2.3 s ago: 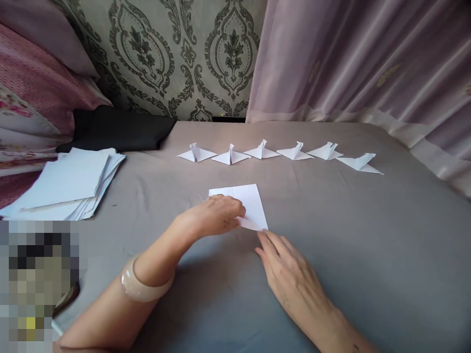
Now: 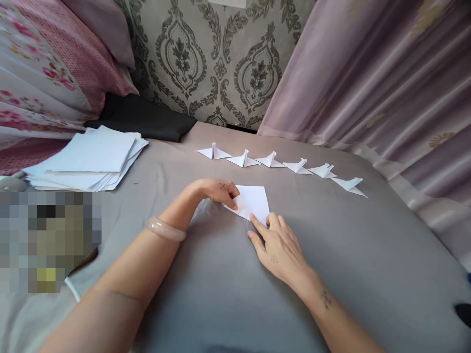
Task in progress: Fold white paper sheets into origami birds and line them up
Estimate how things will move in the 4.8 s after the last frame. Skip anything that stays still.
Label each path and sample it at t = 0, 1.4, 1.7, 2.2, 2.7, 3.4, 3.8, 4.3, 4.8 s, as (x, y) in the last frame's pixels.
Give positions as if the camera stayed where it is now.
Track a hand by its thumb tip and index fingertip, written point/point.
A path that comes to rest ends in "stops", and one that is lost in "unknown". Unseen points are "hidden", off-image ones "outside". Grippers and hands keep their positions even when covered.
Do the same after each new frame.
white square origami paper: (249, 203) (258, 209) (258, 209) (258, 210) (258, 212) (262, 209) (269, 211) (264, 208) (263, 209)
left hand: (236, 210)/(236, 210) (225, 211)/(238, 215) (233, 231)/(236, 226) (230, 221)/(237, 206) (231, 218)/(238, 220) (239, 217)/(242, 216) (235, 223)/(240, 221) (230, 221)/(238, 220) (235, 217)/(236, 220)
right hand: (253, 233)/(251, 215) (265, 232)/(254, 229) (262, 233)/(252, 229) (261, 234)/(253, 225) (260, 234)/(255, 233) (265, 227)/(257, 227) (263, 230)/(256, 230) (260, 221)/(263, 230) (260, 220)/(264, 223)

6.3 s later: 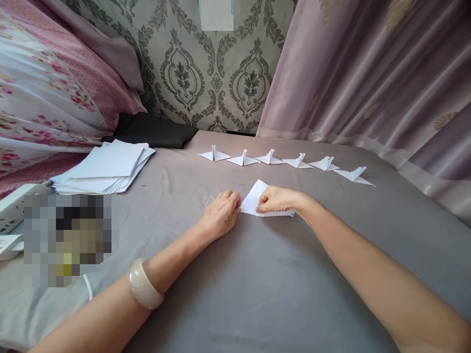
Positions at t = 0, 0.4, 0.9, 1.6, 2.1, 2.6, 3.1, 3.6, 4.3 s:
white square origami paper: (264, 200) (265, 202) (263, 201) (259, 197) stops
left hand: (237, 208)/(240, 209) (250, 222)/(247, 225) (256, 227)/(261, 216) (244, 208)/(241, 212) (243, 210)/(241, 213) (241, 209)/(241, 212) (232, 202)/(233, 206) (227, 199)/(227, 202) (236, 204)/(240, 207)
right hand: (262, 213)/(264, 214) (263, 214)/(265, 213) (276, 206)/(273, 211) (257, 203)/(253, 209) (268, 222)/(258, 217) (257, 230)/(255, 217) (247, 230)/(245, 212) (238, 230)/(237, 211) (263, 233)/(259, 226)

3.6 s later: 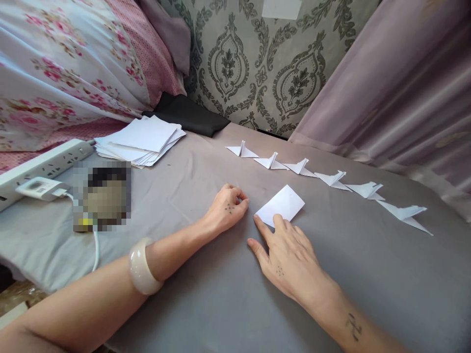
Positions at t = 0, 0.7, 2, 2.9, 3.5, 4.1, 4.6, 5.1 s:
white square origami paper: (280, 207) (284, 209) (302, 223) (278, 218) (277, 217) (278, 217) (281, 217) (283, 217)
left hand: (247, 200)/(247, 204) (256, 209)/(259, 213) (280, 231)/(294, 234) (292, 248)/(280, 254) (282, 242)/(281, 251) (279, 239)/(279, 249) (278, 234)/(272, 235) (274, 227)/(264, 227)
right hand: (253, 238)/(255, 217) (282, 252)/(277, 241) (317, 249)/(302, 244) (305, 261)/(298, 261) (303, 253)/(302, 260) (320, 271)/(298, 264) (304, 265)/(287, 261) (289, 260)/(279, 239)

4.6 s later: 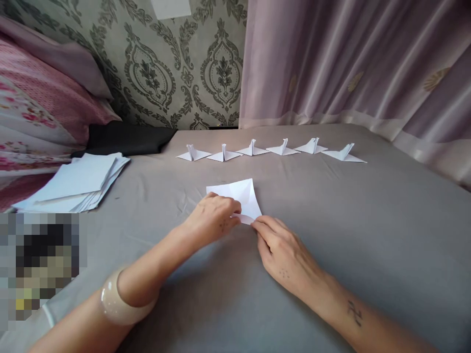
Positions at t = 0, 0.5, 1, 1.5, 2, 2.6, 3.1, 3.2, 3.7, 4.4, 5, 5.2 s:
white square origami paper: (235, 201) (236, 201) (238, 201) (233, 206) (224, 211) (221, 206) (221, 205) (220, 204) (216, 205) stops
left hand: (237, 217)/(234, 220) (229, 213)/(222, 216) (236, 206)/(231, 211) (210, 223)/(216, 222) (200, 237)/(204, 235) (199, 228)/(203, 232) (198, 231)/(207, 235) (200, 234)/(211, 238) (203, 237)/(221, 225) (200, 229)/(219, 223) (196, 225)/(207, 224) (196, 225)/(207, 223)
right hand: (264, 234)/(251, 236) (250, 236)/(241, 221) (250, 231)/(242, 224) (257, 227)/(254, 233) (246, 233)/(247, 247) (243, 215)/(248, 226) (242, 207)/(246, 217) (239, 207)/(244, 216) (220, 188)/(218, 192) (233, 232)/(221, 222) (224, 236)/(216, 225) (221, 240)/(213, 225)

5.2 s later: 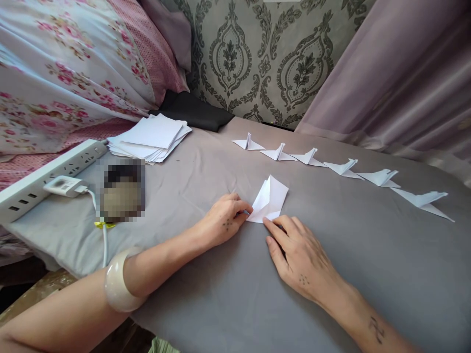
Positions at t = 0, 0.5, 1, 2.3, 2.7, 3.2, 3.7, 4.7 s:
white square origami paper: (269, 202) (267, 201) (268, 203) (298, 200) (289, 202) (293, 205) (295, 206) (298, 204)
left hand: (246, 213)/(254, 215) (238, 205)/(247, 210) (236, 205)/(247, 206) (262, 201)/(285, 198) (288, 221)/(285, 226) (304, 234)/(295, 237) (297, 226)/(296, 236) (307, 228)/(299, 236)
right hand: (271, 239)/(262, 220) (260, 240)/(253, 220) (264, 221)/(255, 206) (325, 220)/(327, 199) (339, 224)/(331, 210) (329, 251)/(315, 247) (331, 243)/(328, 249) (357, 287)/(324, 248)

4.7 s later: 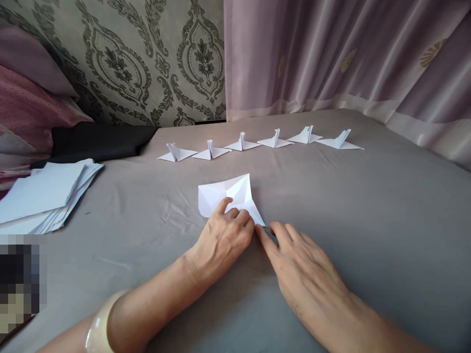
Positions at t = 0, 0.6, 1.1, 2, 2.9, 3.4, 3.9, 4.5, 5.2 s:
white square origami paper: (229, 201) (230, 200) (230, 199) (231, 200) (227, 203) (227, 203) (227, 202) (229, 203) (246, 206)
left hand: (245, 222)/(243, 231) (248, 222)/(243, 230) (249, 222)/(244, 230) (241, 221)/(242, 231) (219, 218)/(221, 218) (220, 206)/(212, 220) (220, 206)/(219, 221) (234, 212)/(229, 219) (215, 239)/(218, 229)
right hand: (295, 262)/(264, 234) (291, 262)/(264, 233) (289, 266)/(265, 234) (296, 265)/(267, 237) (255, 241)/(239, 235) (246, 247)/(235, 227) (244, 245)/(233, 230) (244, 243)/(237, 233) (263, 233)/(248, 237)

